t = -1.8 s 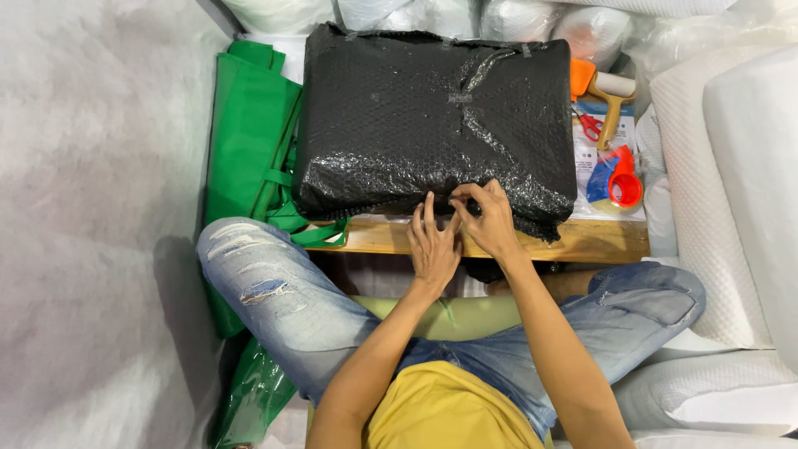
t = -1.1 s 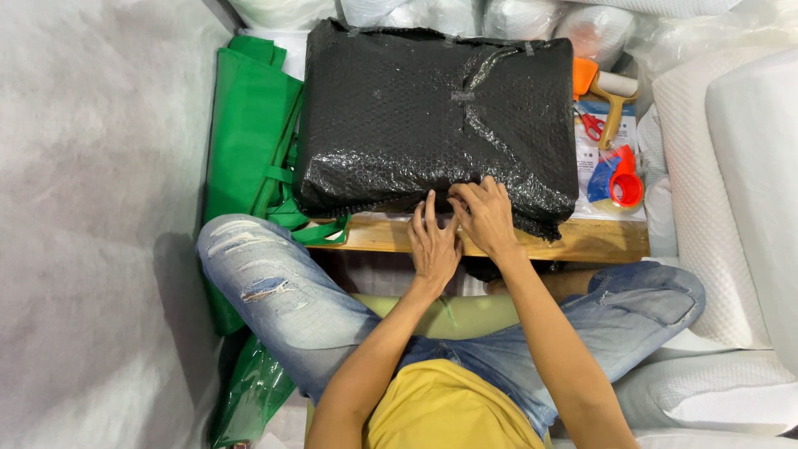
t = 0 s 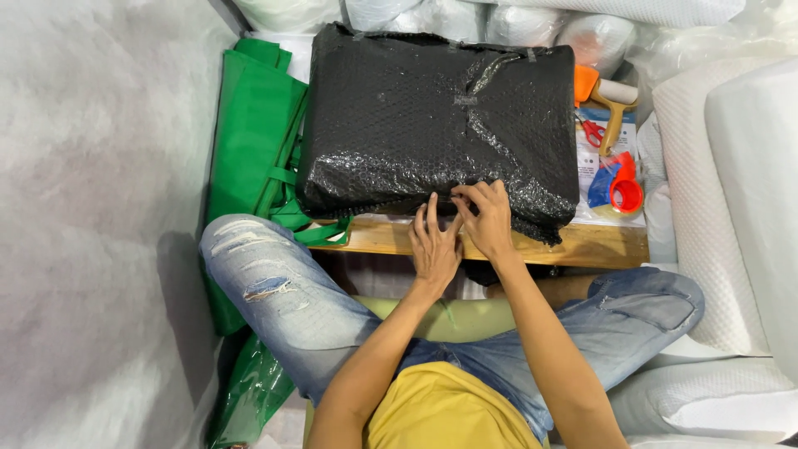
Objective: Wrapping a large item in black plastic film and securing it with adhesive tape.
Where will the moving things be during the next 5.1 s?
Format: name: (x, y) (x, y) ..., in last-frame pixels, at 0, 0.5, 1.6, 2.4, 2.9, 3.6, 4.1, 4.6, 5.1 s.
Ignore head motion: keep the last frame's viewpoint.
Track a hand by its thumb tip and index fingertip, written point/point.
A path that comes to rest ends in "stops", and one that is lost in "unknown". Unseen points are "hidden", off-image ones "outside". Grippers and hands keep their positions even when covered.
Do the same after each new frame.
left hand: (456, 240)/(462, 213) (457, 240)/(464, 210) (458, 237)/(464, 208) (458, 239)/(467, 202) (457, 240)/(468, 201) (453, 235)/(472, 207) (526, 230)/(545, 219) (639, 153)/(639, 153) (635, 150)/(634, 139)
right hand: (453, 199)/(453, 192) (453, 198)/(455, 193) (457, 196)/(454, 192) (456, 192)/(464, 181) (460, 180)/(470, 175) (547, 176)/(554, 182) (640, 204)/(641, 201) (644, 200)/(644, 195) (642, 203)/(644, 193)

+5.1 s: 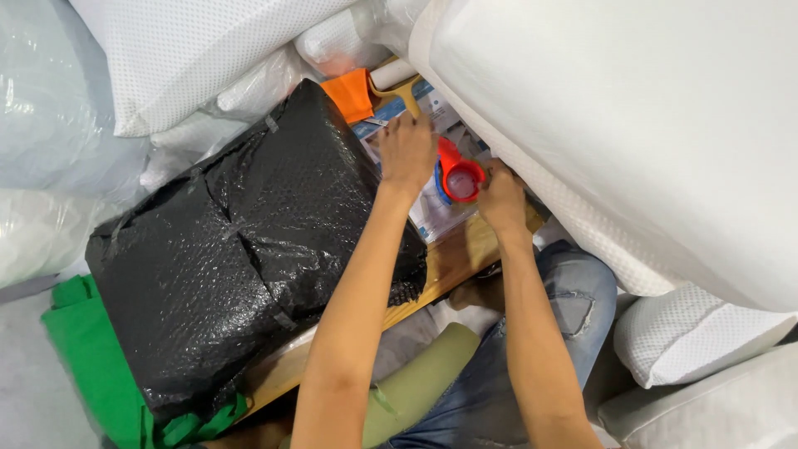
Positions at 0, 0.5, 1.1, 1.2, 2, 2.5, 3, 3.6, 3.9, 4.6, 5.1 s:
short strip of clear tape: hidden hidden hidden hidden (427, 177) (399, 193) (363, 294) (358, 360) (362, 368) (432, 323) (400, 323)
left hand: (436, 139)/(427, 131) (435, 160)/(405, 166) (422, 175)/(415, 180) (420, 171)/(420, 179) (428, 176)/(429, 173) (417, 185)/(414, 180) (357, 294)/(355, 294) (347, 362)/(352, 358) (355, 372)/(359, 368) (389, 304)/(387, 304) (386, 287)/(381, 288)
right hand: (482, 185)/(483, 167) (486, 187)/(481, 171) (484, 188)/(483, 169) (485, 187)/(482, 170) (455, 195)/(475, 175) (447, 186)/(478, 164) (370, 302)/(367, 274) (368, 363)/(359, 349) (370, 373)/(366, 363) (430, 329)/(432, 322) (402, 328)/(408, 321)

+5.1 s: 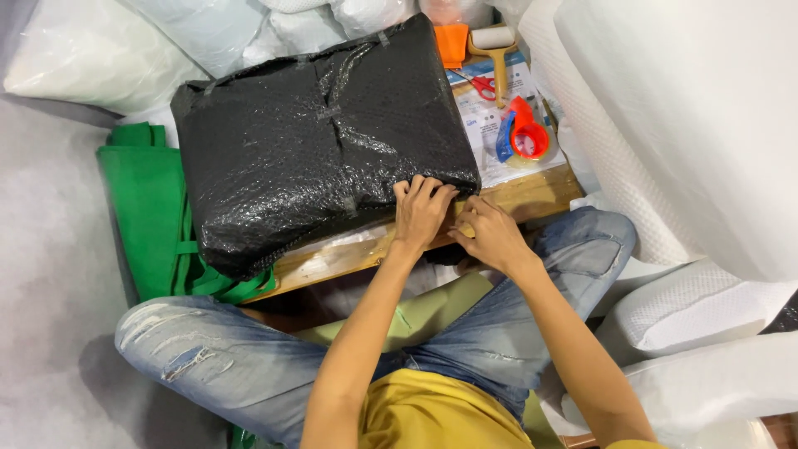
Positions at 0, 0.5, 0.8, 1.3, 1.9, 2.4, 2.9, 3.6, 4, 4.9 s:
short strip of clear tape: (454, 229) (453, 207) (455, 205) (453, 210) (445, 205) (441, 193) (458, 185) (472, 174) (473, 172) (455, 188)
left hand: (456, 190)/(451, 190) (435, 211)/(434, 201) (435, 215)/(439, 191) (422, 210)/(421, 194) (410, 216)/(417, 208) (406, 216)/(416, 202) (413, 207)/(413, 205) (444, 218)/(444, 211) (452, 222)/(460, 188) (454, 215)/(463, 186)
right hand: (455, 233)/(461, 229) (460, 216)/(460, 206) (462, 211)/(460, 203) (462, 219)/(458, 209) (457, 210)/(451, 203) (454, 211)/(442, 189) (463, 198)/(457, 181) (466, 183)/(480, 167) (466, 180)/(483, 160) (458, 196)/(459, 184)

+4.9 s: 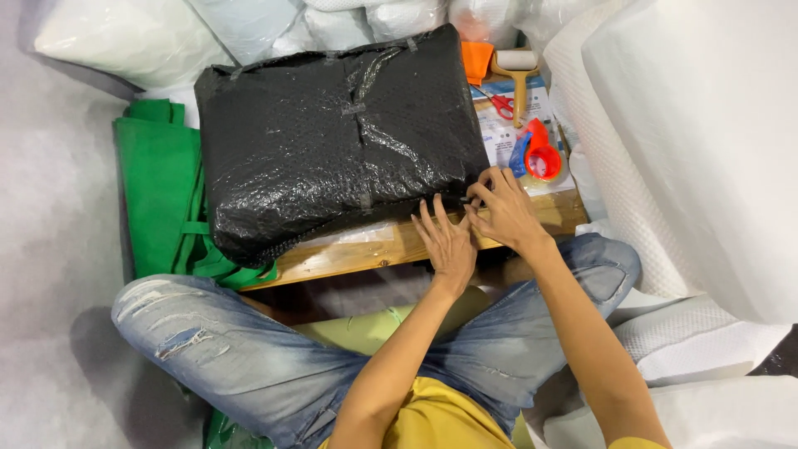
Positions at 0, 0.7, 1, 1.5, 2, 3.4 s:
right hand: (470, 209)/(473, 197) (470, 205)/(475, 196) (465, 200)/(467, 196) (462, 198)/(456, 191) (459, 185)/(458, 190) (460, 187)/(463, 188)

